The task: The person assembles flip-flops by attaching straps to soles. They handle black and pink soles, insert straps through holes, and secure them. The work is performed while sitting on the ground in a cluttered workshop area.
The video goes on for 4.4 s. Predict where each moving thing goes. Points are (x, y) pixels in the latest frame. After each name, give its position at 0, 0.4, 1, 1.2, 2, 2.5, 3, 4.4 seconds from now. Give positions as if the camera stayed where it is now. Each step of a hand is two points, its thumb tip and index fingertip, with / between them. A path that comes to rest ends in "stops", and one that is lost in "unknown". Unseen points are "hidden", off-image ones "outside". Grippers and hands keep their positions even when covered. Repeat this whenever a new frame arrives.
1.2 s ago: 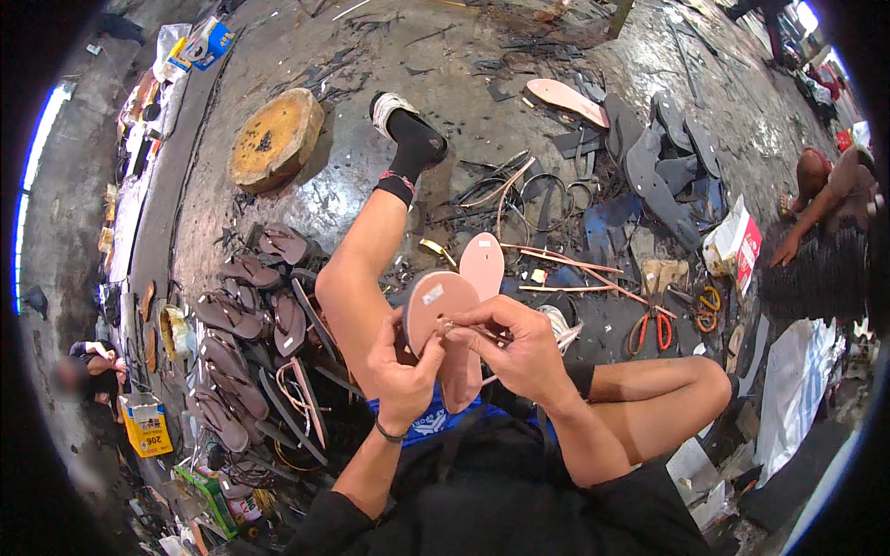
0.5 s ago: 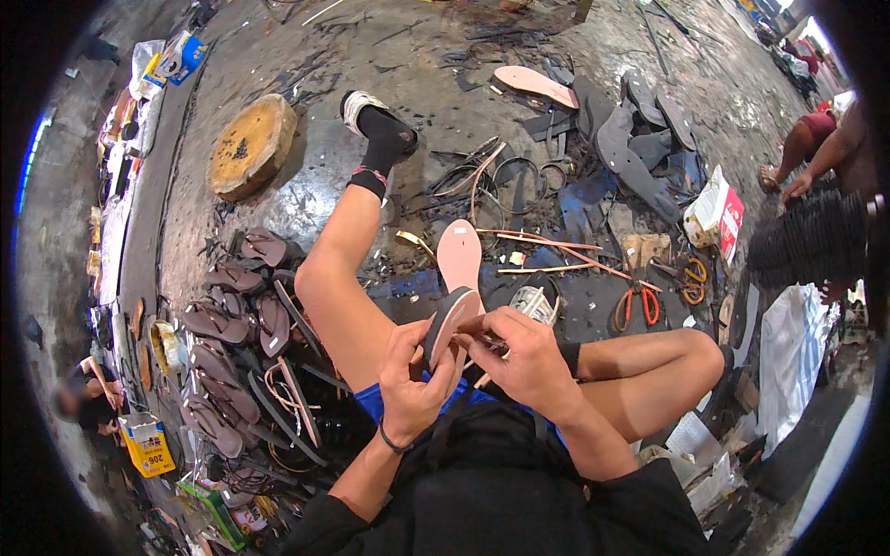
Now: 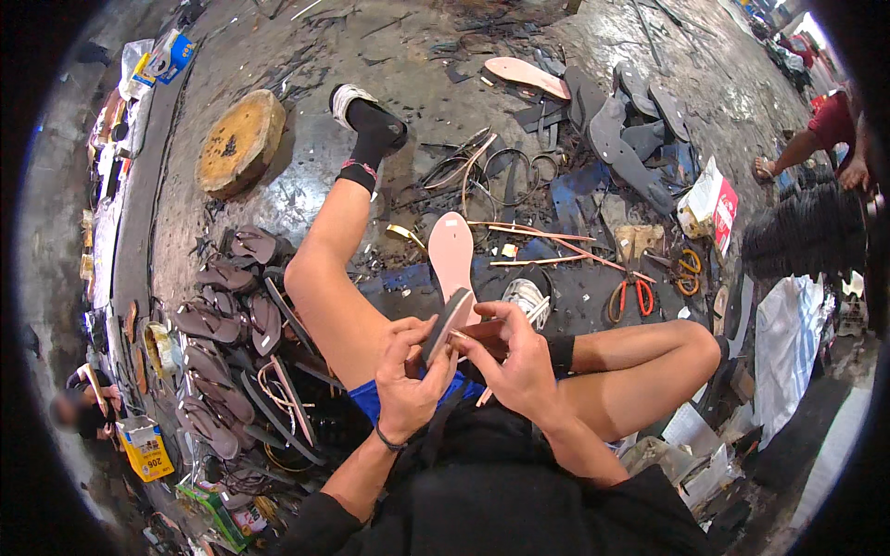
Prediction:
pink flip-flop sole with black underside: (449, 331) (456, 333) (468, 335) (467, 331) (377, 295) (432, 327) (438, 349) (471, 270)
thin pink flip-flop strap: (466, 339) (470, 337) (482, 344) (486, 321) (410, 303) (450, 346) (432, 324) (468, 229)
thin pink flip-flop strap: hidden (531, 316) hidden hidden (569, 332) (610, 265) stops
left hand: (446, 349)/(437, 326) (454, 355)/(445, 331) (455, 356)/(457, 331) (467, 352)/(464, 321) (374, 313)/(348, 294) (421, 363)/(396, 328) (406, 322)/(415, 312) (426, 302)/(437, 319)
right hand: (465, 338)/(472, 324) (474, 350)/(472, 332) (474, 350)/(472, 331) (476, 340)/(478, 324) (577, 242)/(583, 223) (470, 361)/(466, 359) (450, 331)/(483, 291) (486, 232)/(491, 214)

